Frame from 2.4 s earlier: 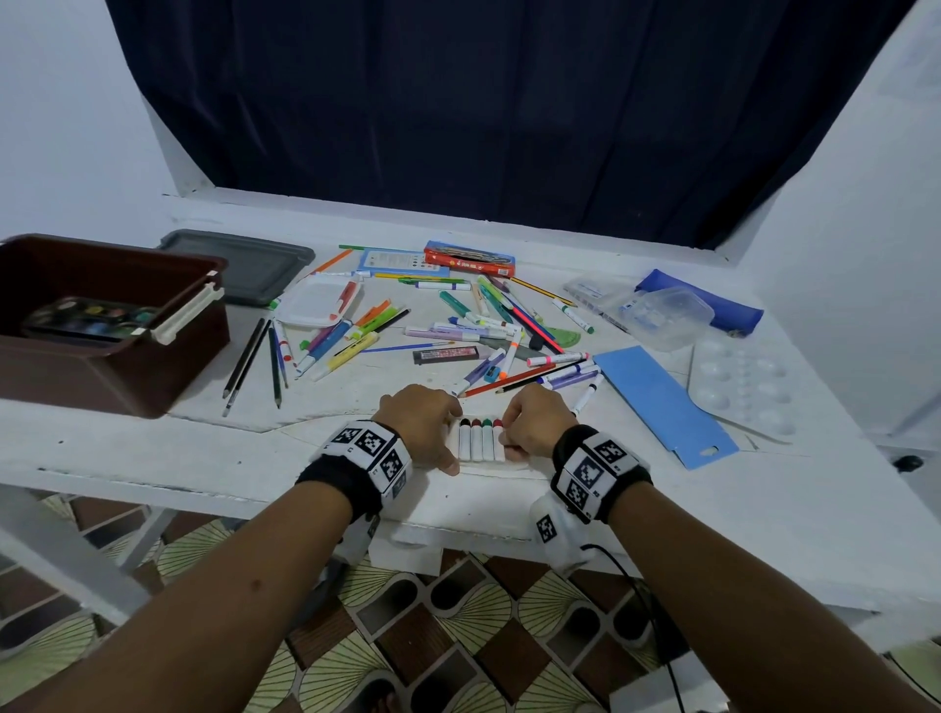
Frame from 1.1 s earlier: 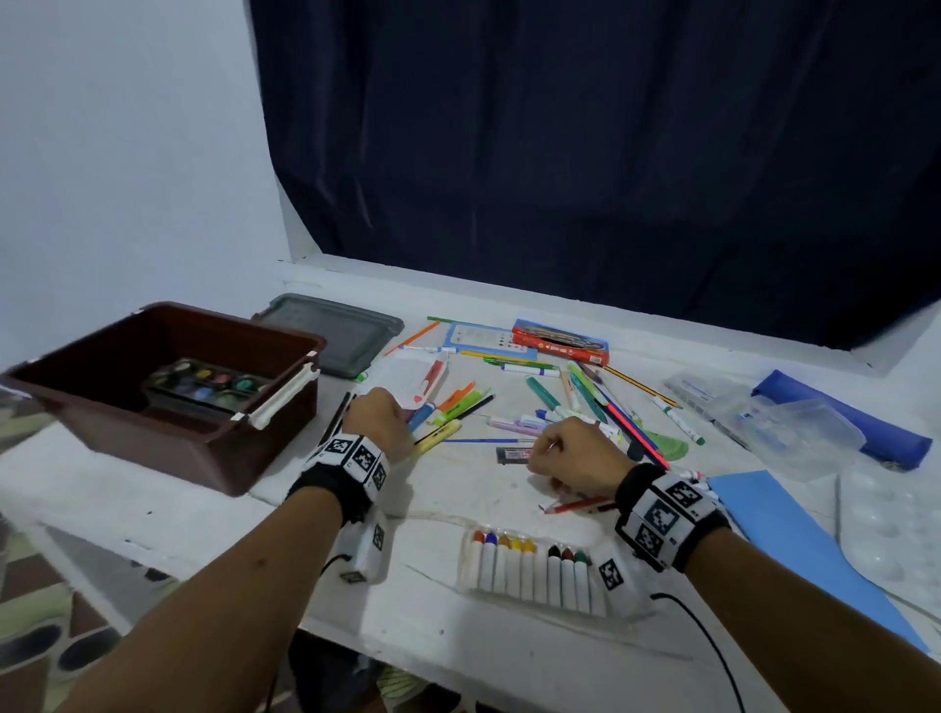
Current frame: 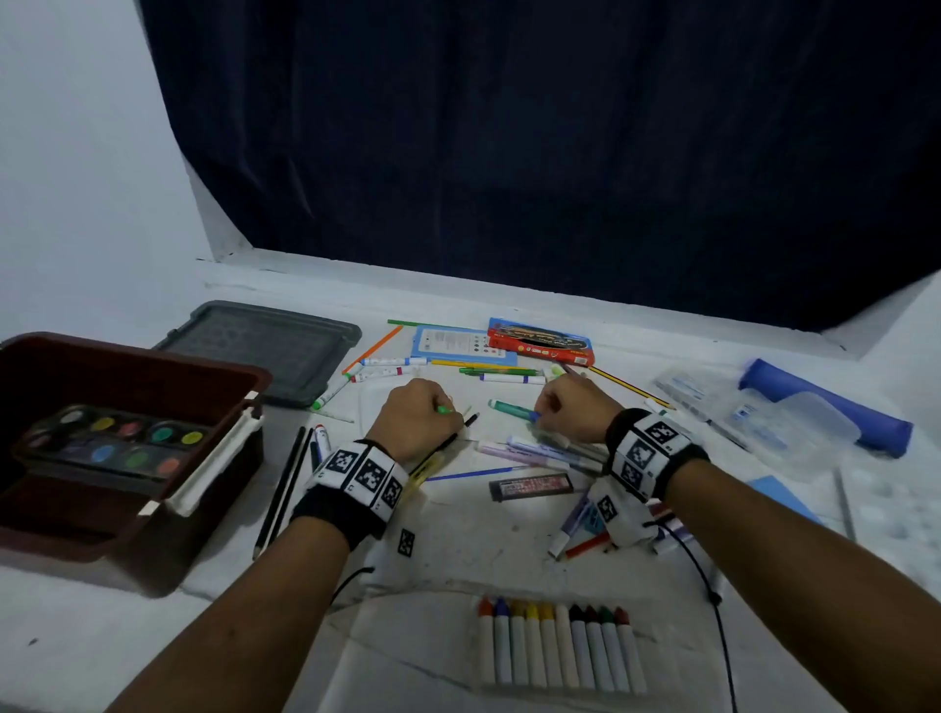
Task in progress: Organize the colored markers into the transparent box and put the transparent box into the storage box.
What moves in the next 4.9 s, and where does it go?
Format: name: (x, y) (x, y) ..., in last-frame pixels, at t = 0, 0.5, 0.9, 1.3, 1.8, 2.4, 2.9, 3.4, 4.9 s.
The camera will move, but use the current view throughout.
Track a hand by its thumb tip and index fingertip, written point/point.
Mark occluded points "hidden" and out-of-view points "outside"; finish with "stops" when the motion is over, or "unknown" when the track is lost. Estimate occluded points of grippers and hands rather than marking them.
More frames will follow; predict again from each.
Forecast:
green-capped paint tube: (448, 410) (555, 418) (593, 523) (641, 657) (653, 666) (643, 659) (640, 647) stops
blue-capped paint tube: hidden (603, 433) (696, 580) (700, 677) (699, 667) (698, 670) (691, 672) (643, 650) (637, 635)
left hand: (458, 420)/(453, 417) (554, 426)/(551, 408) (625, 535)/(612, 557) (641, 635)/(634, 653) (665, 640)/(635, 615) (650, 631)/(638, 617) (653, 630)/(631, 586) (621, 709)/(582, 605) (620, 696)/(585, 595)
right hand: (542, 422)/(547, 428) (617, 449)/(607, 440) (712, 587)/(711, 580) (723, 684)/(724, 683) (732, 685)/(731, 677) (729, 683)/(725, 672) (716, 678)/(722, 677) (656, 644)/(667, 658) (670, 661)/(651, 635)

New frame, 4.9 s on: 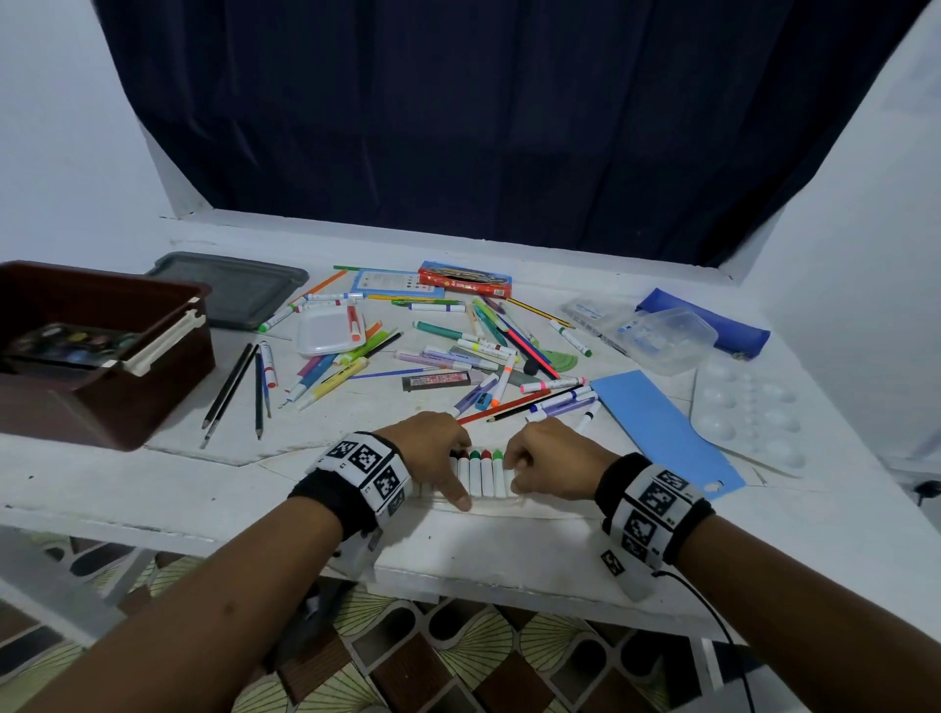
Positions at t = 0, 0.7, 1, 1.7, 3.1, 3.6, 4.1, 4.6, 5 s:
clear tray of paint tubes: (462, 476) (462, 476) hidden hidden (431, 475) (453, 476) (474, 469) (477, 466) (474, 475)
blue and red watercolor carton: (465, 279) (465, 279) (466, 276) (479, 271) (341, 429) (352, 430) (345, 439) (374, 452) (371, 458)
left hand: (474, 501)/(466, 449) (443, 322)/(438, 318) (445, 288)/(447, 287) (457, 265)/(458, 266) (339, 416)/(359, 380) (375, 452)/(366, 407) (342, 471)/(361, 415) (367, 486)/(398, 422) (368, 489)/(395, 433)
right hand: (514, 478)/(506, 466) (514, 333)/(517, 341) (510, 315)/(519, 309) (509, 317)/(518, 307) (452, 510)/(442, 444) (474, 511)/(481, 436) (483, 499)/(494, 438) (482, 494)/(496, 433) (477, 504)/(487, 441)

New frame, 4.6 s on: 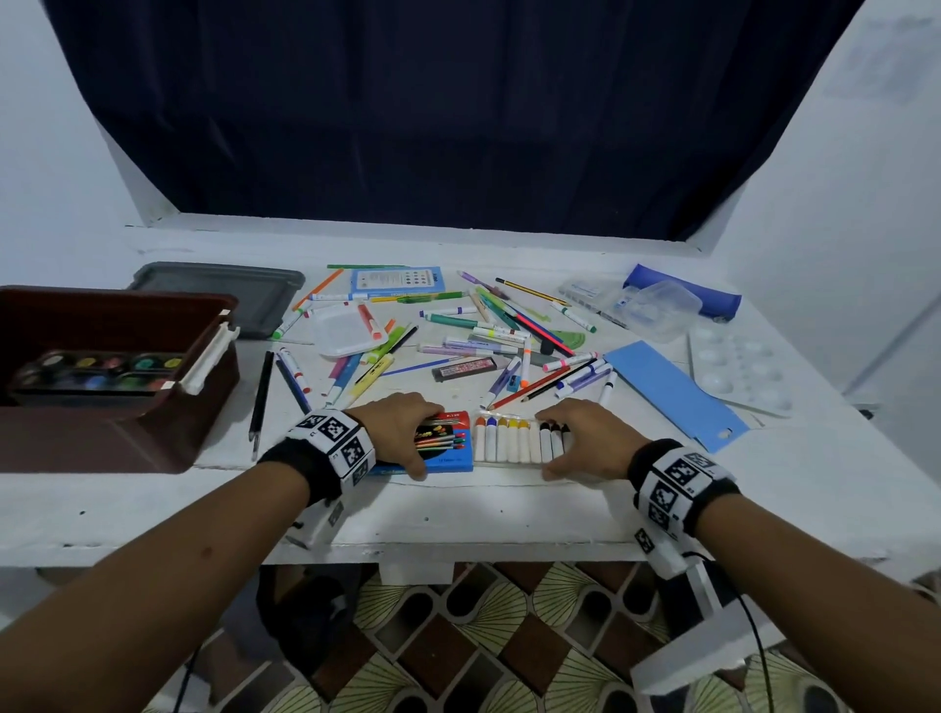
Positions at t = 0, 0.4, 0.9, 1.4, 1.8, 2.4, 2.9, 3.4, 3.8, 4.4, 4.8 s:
clear tray of paint tubes: (523, 442) (523, 451) (514, 456) (515, 459) (485, 458) (528, 458) (559, 453) hidden hidden hidden hidden
green-capped paint tube: (555, 451) (555, 451) (555, 451) (555, 451) (555, 451) (555, 451) (582, 452) hidden hidden hidden hidden
blue-capped paint tube: (566, 450) (566, 450) (566, 450) (566, 450) (566, 450) (566, 450) (593, 451) hidden hidden hidden hidden
blue and red watercolor carton: (422, 442) (422, 449) (418, 453) (416, 457) (415, 459) (431, 461) (484, 458) (499, 455) (497, 452) (480, 453) (459, 457)
left hand: (431, 474)/(442, 412) (432, 477)/(441, 422) (444, 487)/(445, 435) (444, 488)/(444, 438) (440, 494)/(444, 438) (464, 487)/(449, 445) (520, 483)/(495, 446) (539, 484)/(519, 445) (540, 486)/(518, 447) (459, 471)/(446, 407) (394, 484)/(375, 427)
right hand: (538, 467)/(537, 410) (537, 476)/(531, 418) (526, 478)/(519, 425) (527, 484)/(514, 427) (477, 487)/(467, 437) (554, 417)/(553, 406) (609, 468)/(607, 451) (564, 459)/(564, 459) (554, 454)/(552, 462) (500, 451)/(508, 417) (465, 493)/(462, 449)

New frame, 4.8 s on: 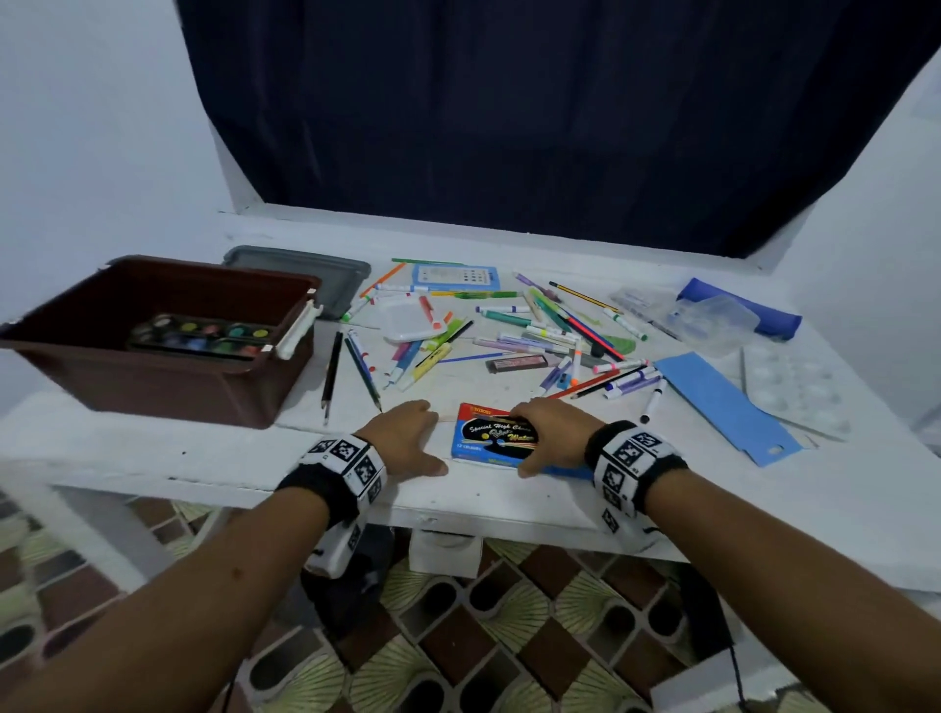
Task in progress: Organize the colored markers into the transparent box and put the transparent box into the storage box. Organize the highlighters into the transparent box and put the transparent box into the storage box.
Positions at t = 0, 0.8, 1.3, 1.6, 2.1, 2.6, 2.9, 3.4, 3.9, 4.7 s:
blue and red watercolor carton: (512, 441) (454, 319) (210, 256) (152, 292) (161, 330) (170, 331) stops
left hand: (449, 460)/(433, 407) (378, 364)/(372, 340) (129, 314)/(130, 303) (79, 302)/(73, 274) (69, 318)/(83, 305) (72, 318)/(84, 299) (90, 284)/(99, 254) (294, 290)/(299, 282) (518, 384)/(519, 375) (662, 333)/(659, 328)
right hand: (514, 475)/(514, 435) (447, 344)/(450, 314) (203, 279)/(219, 245) (155, 320)/(182, 285) (160, 353)/(187, 317) (162, 347)/(173, 316) (144, 278)/(158, 267) (350, 293)/(362, 294) (577, 420)/(593, 425) (712, 352)/(711, 349)

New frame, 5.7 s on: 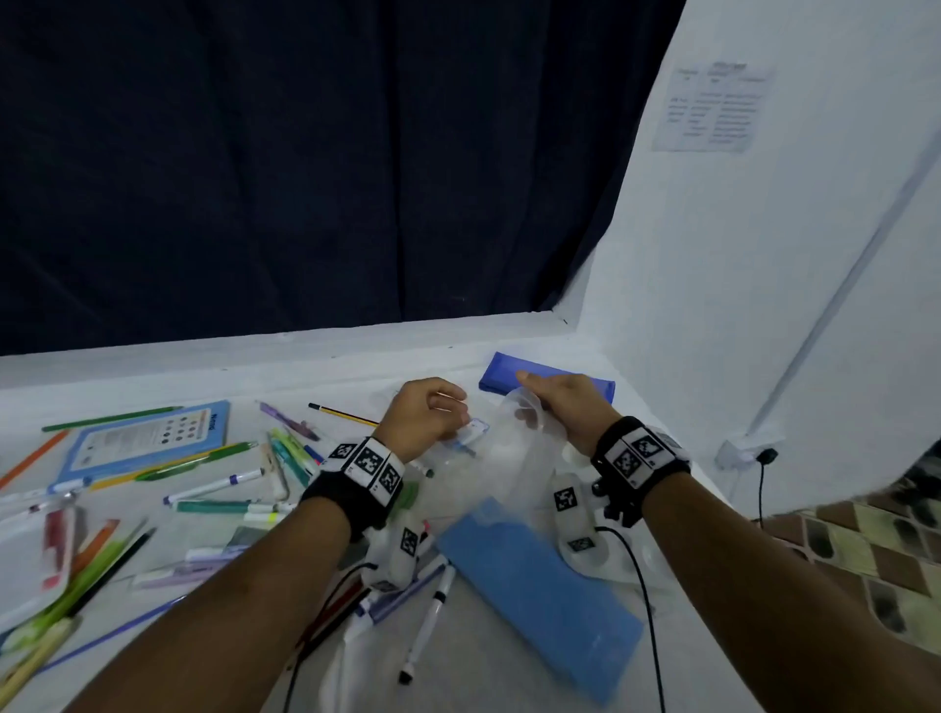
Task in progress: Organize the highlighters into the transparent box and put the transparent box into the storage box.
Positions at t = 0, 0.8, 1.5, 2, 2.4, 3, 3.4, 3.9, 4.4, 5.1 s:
transparent plastic box: (512, 448) (438, 515) outside outside outside (197, 689) stops
yellow highlighter: (32, 662) (32, 662) (32, 662) (32, 662) (32, 662) (32, 662) (56, 645) (117, 572) (231, 654) (272, 626)
purple highlighter: (250, 625) (250, 625) (250, 625) (250, 625) (250, 625) (250, 625) (258, 631) (221, 619) (231, 662) (229, 709)
left hand: (466, 421)/(463, 408) (367, 519)/(366, 505) outside outside outside (2, 712)/(4, 681) (11, 701)/(5, 678) (11, 644)/(44, 624) outside/(143, 706) (126, 710)/(150, 697)
right hand: (518, 372)/(526, 400) (502, 467)/(491, 478) outside (216, 692)/outside (208, 671)/(219, 698) (275, 620)/(253, 621) (270, 640)/(258, 639) (232, 552)/(232, 561) (251, 628)/(233, 624) (246, 679)/(222, 669)

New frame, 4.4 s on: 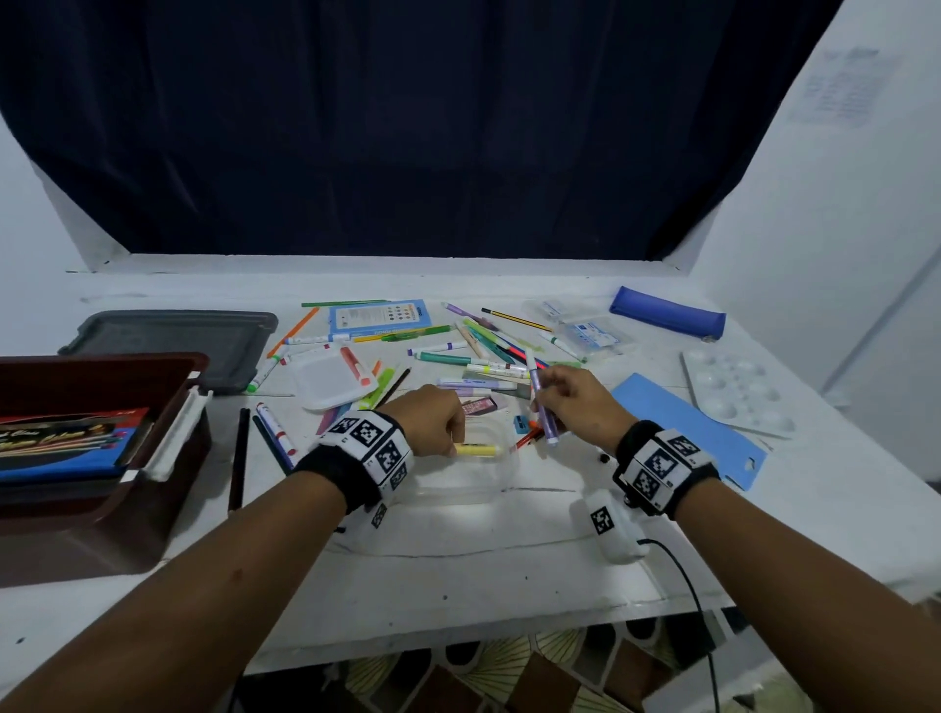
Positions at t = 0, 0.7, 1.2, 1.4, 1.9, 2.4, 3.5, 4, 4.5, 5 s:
purple highlighter: (541, 400) (543, 424) (546, 423) (545, 425) (538, 419) (469, 409) (445, 459) stops
left hand: (454, 447)/(462, 438) (452, 439)/(454, 441) (456, 455)/(461, 421) (434, 461)/(454, 414) (428, 453)/(445, 423) (404, 397)/(400, 409) (402, 426)/(387, 449) (403, 426)/(385, 452) (402, 425)/(385, 453) (338, 364)/(342, 379)
right hand: (539, 392)/(530, 388) (537, 420)/(521, 414) (540, 422)/(525, 412) (540, 424)/(525, 413) (533, 414)/(521, 407) (478, 406)/(463, 409) (450, 435)/(454, 443) (447, 452)/(446, 454) (448, 457)/(448, 457) (412, 371)/(420, 378)

